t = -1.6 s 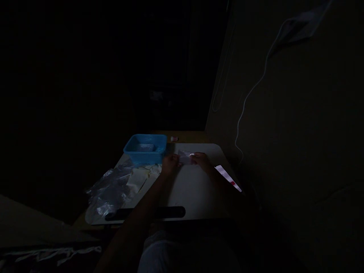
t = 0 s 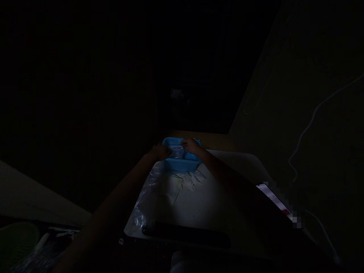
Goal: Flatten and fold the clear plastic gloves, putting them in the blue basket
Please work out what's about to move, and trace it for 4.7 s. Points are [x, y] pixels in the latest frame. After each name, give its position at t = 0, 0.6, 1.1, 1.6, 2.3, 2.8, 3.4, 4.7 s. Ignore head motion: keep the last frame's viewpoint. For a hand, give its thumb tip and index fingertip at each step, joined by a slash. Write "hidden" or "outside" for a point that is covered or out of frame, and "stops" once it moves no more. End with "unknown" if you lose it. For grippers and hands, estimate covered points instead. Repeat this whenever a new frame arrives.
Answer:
clear plastic glove: hidden hidden hidden hidden [169, 179] [219, 176] [223, 180] [224, 180]
left hand: [172, 152]/[168, 155] [174, 155]/[168, 157] [167, 145]/[167, 148] [169, 178]/[170, 172] [177, 167]/[179, 162] [212, 171]/[213, 168] unknown
right hand: [184, 147]/[179, 147] [181, 156]/[174, 156] [190, 141]/[182, 139] [213, 175]/[205, 168] [225, 188]/[216, 181] [222, 181]/[223, 171] [236, 176]/[236, 183] unknown

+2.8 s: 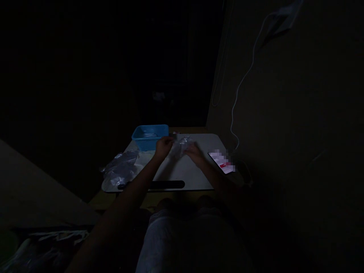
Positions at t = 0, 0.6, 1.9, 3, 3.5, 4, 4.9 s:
clear plastic glove: [180, 146] [187, 153] [189, 153] [186, 151] [188, 151] [189, 151] [191, 157]
right hand: [182, 149]/[184, 144] [196, 148]/[197, 154] unknown

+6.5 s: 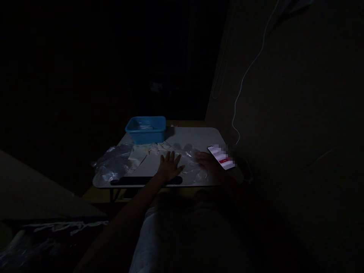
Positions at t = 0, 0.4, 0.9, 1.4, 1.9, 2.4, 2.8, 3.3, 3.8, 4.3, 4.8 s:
left hand: [184, 166]/[180, 155] [183, 165]/[180, 154] [183, 168]/[181, 156] [184, 168]/[181, 155] [174, 159]/[172, 153] [176, 161]/[168, 152] [174, 159]/[173, 154] [167, 153]/[166, 151] [172, 159]/[173, 152] [173, 161]/[177, 152] [176, 162]/[177, 155]
right hand: [196, 160]/[194, 155] [200, 154]/[200, 156] unknown

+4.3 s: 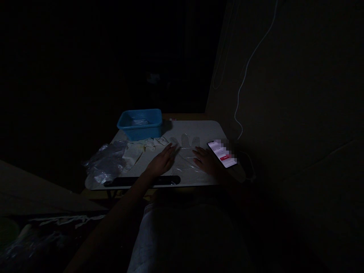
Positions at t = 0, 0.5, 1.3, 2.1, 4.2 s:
left hand: [171, 159]/[175, 149] [174, 159]/[175, 151] [176, 162]/[178, 155] [173, 153]/[176, 147] [178, 159]/[176, 147]
right hand: [194, 159]/[192, 151] [194, 160]/[192, 152] [195, 158]/[192, 151] [207, 155]/[203, 150] [203, 151]/[199, 147]

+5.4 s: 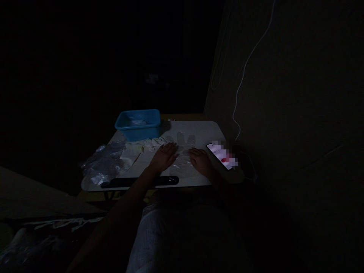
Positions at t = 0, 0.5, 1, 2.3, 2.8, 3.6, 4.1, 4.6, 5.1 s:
left hand: [178, 155]/[179, 147] [186, 162]/[187, 154] [186, 162]/[189, 153] [192, 155]/[195, 150] [191, 157]/[194, 149] [190, 150]/[193, 144] [170, 160]/[173, 153] [174, 154]/[173, 147] [174, 154]/[174, 146]
right hand: [191, 158]/[185, 154] [200, 158]/[195, 148] [198, 151]/[194, 141] [201, 159]/[196, 156] [202, 161]/[198, 160] [199, 162]/[194, 156] stops

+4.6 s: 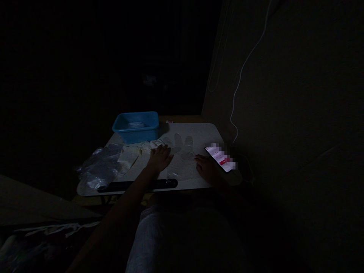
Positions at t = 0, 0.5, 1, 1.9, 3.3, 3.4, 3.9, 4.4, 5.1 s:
clear plastic glove: [181, 155] [181, 155] [182, 155] [183, 155] [188, 154] [188, 154] [186, 152] [182, 158] [181, 157]
left hand: [172, 156]/[171, 150] [173, 157]/[172, 149] [174, 171]/[178, 161] [170, 170]/[174, 170] [174, 168]/[177, 165] [174, 166]/[176, 167] [169, 160]/[171, 162] [168, 162]/[167, 158] [164, 160]/[163, 155]
right hand: [197, 165]/[192, 160] [198, 165]/[193, 160] [198, 166]/[194, 160] [202, 173]/[193, 162] unknown

